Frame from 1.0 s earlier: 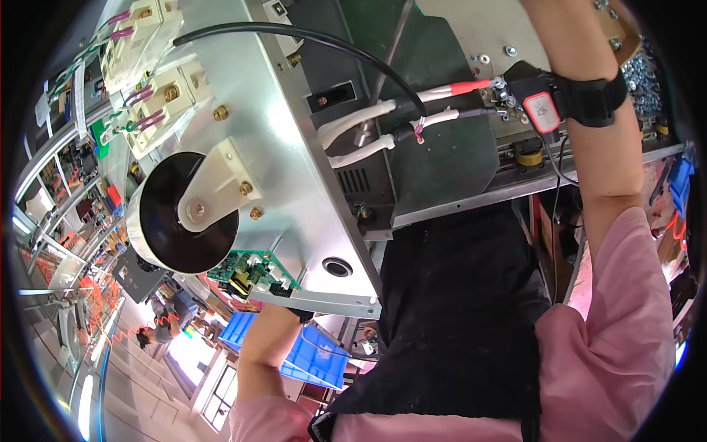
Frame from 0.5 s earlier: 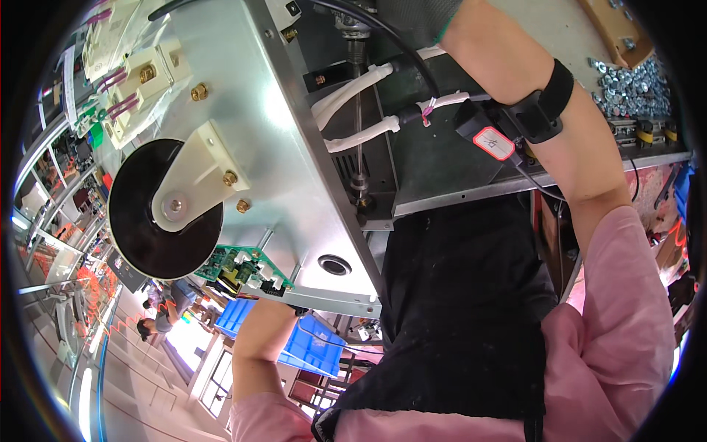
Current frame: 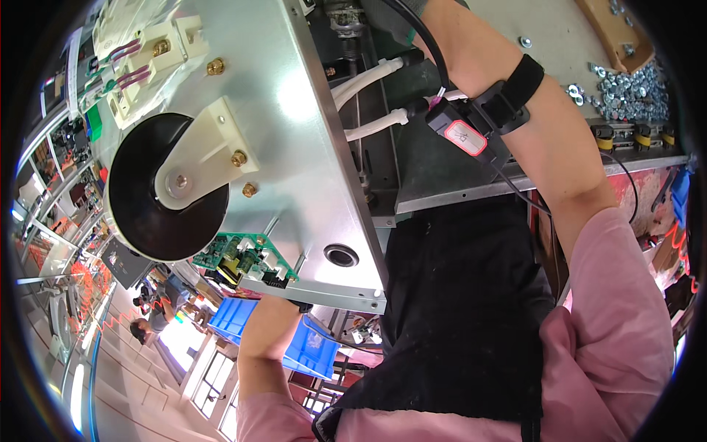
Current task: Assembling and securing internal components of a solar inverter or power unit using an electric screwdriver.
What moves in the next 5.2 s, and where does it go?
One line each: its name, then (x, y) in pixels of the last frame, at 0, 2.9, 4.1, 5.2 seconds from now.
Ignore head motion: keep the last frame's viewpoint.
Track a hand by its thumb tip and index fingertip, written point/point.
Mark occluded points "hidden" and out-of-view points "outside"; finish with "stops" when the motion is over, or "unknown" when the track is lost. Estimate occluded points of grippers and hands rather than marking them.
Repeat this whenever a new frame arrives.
metal inverter chassis: hidden hidden (244, 112) (232, 77)

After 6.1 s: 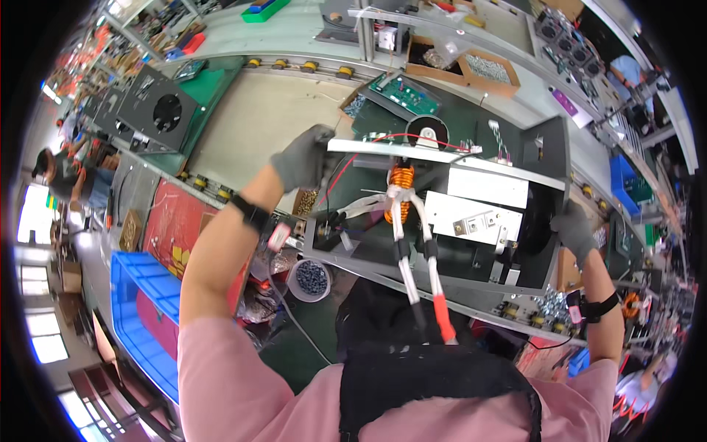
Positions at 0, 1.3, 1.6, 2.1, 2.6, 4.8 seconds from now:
metal inverter chassis: (442, 210) (503, 244) stops
red pneumatic screwdriver: hidden hidden hidden (554, 388) (662, 326) (651, 309)
thick white cable with black sleeve: (411, 293) (411, 293) (411, 293) (411, 293) (450, 254) (588, 231)
thin red wire: (353, 157) (353, 157) (353, 157) (353, 157) (353, 157) (449, 168)
left hand: (332, 133)/(343, 153) (318, 204)/(321, 195) (307, 185)/(307, 185) (319, 153)/(319, 143) (525, 212)/(529, 210) (434, 204)/(432, 204)
right hand: (556, 219)/(554, 213) (576, 333)/(574, 329) (537, 376)/(543, 393) (547, 384)/(541, 388) (654, 355)/(670, 310) (659, 346)/(673, 330)

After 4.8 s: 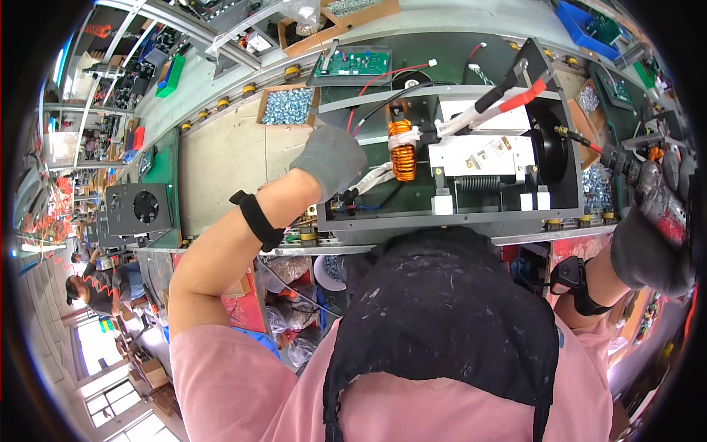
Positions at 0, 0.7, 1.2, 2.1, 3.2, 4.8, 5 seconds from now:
red pneumatic screwdriver: (654, 193) (570, 163) (519, 148) (489, 122) (222, 403) (174, 362) (182, 363)
thin red wire: (351, 119) (366, 126) (368, 126) (367, 122) hidden hidden hidden
brass screw: (561, 130) (466, 160) (441, 158) hidden hidden hidden hidden
left hand: (339, 165)/(340, 166) (420, 165)/(411, 165) (418, 173)/(415, 172) (399, 161)/(402, 159) (246, 324)/(262, 331) (223, 341)/(226, 344) (205, 344)/(207, 344)

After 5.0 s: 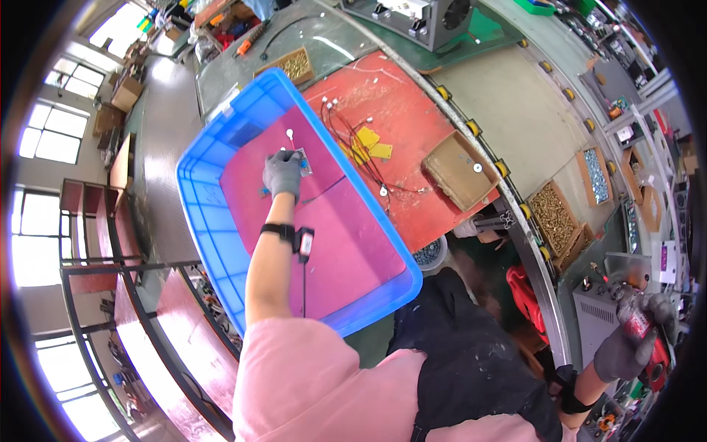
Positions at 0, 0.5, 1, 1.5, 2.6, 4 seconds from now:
red pneumatic screwdriver: (645, 334) (643, 398) (636, 407) (643, 383) (647, 370) (630, 401)
small circuit board with red lead: (299, 161) (597, 292) (622, 358) (620, 352) (615, 354) (625, 357)
brass screw: hidden (637, 348) (635, 374) (634, 358) hidden hidden
left hand: (295, 157)/(290, 158) (607, 282)/(605, 278) (623, 356)/(622, 351) (620, 352)/(616, 348) (617, 353)/(619, 347) (570, 257)/(567, 254)

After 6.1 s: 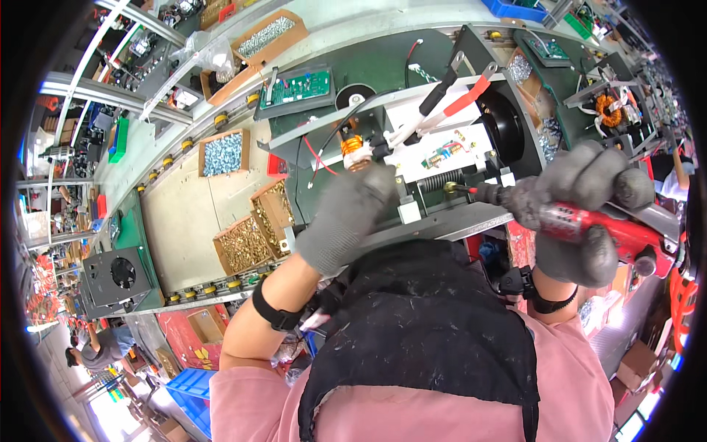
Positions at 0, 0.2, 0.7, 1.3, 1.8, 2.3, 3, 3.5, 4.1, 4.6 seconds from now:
red pneumatic screwdriver: (585, 224) (608, 197) (601, 150) (600, 152) (597, 165) (561, 143) (552, 154) (545, 159) (549, 154) (563, 160)
thick white cable with red sleeve: (451, 110) (451, 110) (399, 41) (340, 22) hidden hidden hidden hidden (445, 135) (444, 130)
thick white cable with black sleeve: (429, 105) (429, 105) (370, 34) hidden hidden (350, 70) stops
brass screw: (451, 188) (492, 160) (503, 117) (507, 122) (505, 132) (464, 120) (460, 135) (461, 121) (467, 113) (479, 112)
left hand: (410, 201)/(385, 194) (445, 135)/(402, 105) (420, 52)/(389, 59) (359, 49)/(352, 17) (427, 29)/(402, 19) (384, 88)/(390, 79) (437, 140)/(434, 133) (439, 143)/(435, 138) (443, 152)/(426, 138) (450, 142)/(434, 133)
right hand: (587, 254)/(623, 193) (631, 224)/(651, 165) (621, 164)/(629, 121) (621, 164)/(630, 119) (615, 175)/(625, 131) (587, 142)/(585, 121) (577, 159)/(581, 129) (554, 170)/(579, 132) (551, 173)/(573, 127) (564, 167)/(594, 136)

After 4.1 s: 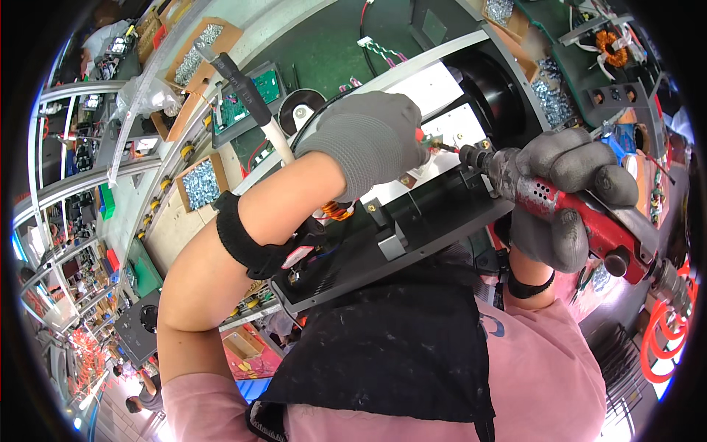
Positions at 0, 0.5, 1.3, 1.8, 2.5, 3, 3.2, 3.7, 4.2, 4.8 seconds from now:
red pneumatic screwdriver: (566, 208) (585, 205) (569, 216) (564, 188) (545, 146) (548, 143) (639, 285) outside (605, 441) outside
brass screw: (433, 144) (453, 136) (441, 140) (428, 155) hidden hidden hidden hidden hidden hidden
left hand: (419, 160)/(396, 141) (426, 146)/(405, 132) (427, 154)/(410, 139) (411, 146)/(403, 137) (405, 132)/(403, 124) (401, 121)/(400, 106) (390, 73)/(413, 76) (383, 124)/(431, 164) (412, 159)/(438, 183) (405, 154)/(423, 181)
right hand: (565, 229)/(611, 174) (585, 214)/(634, 169) (555, 227)/(611, 174) (527, 193)/(565, 127) (485, 136)/(505, 66) (483, 140)/(495, 43) unknown

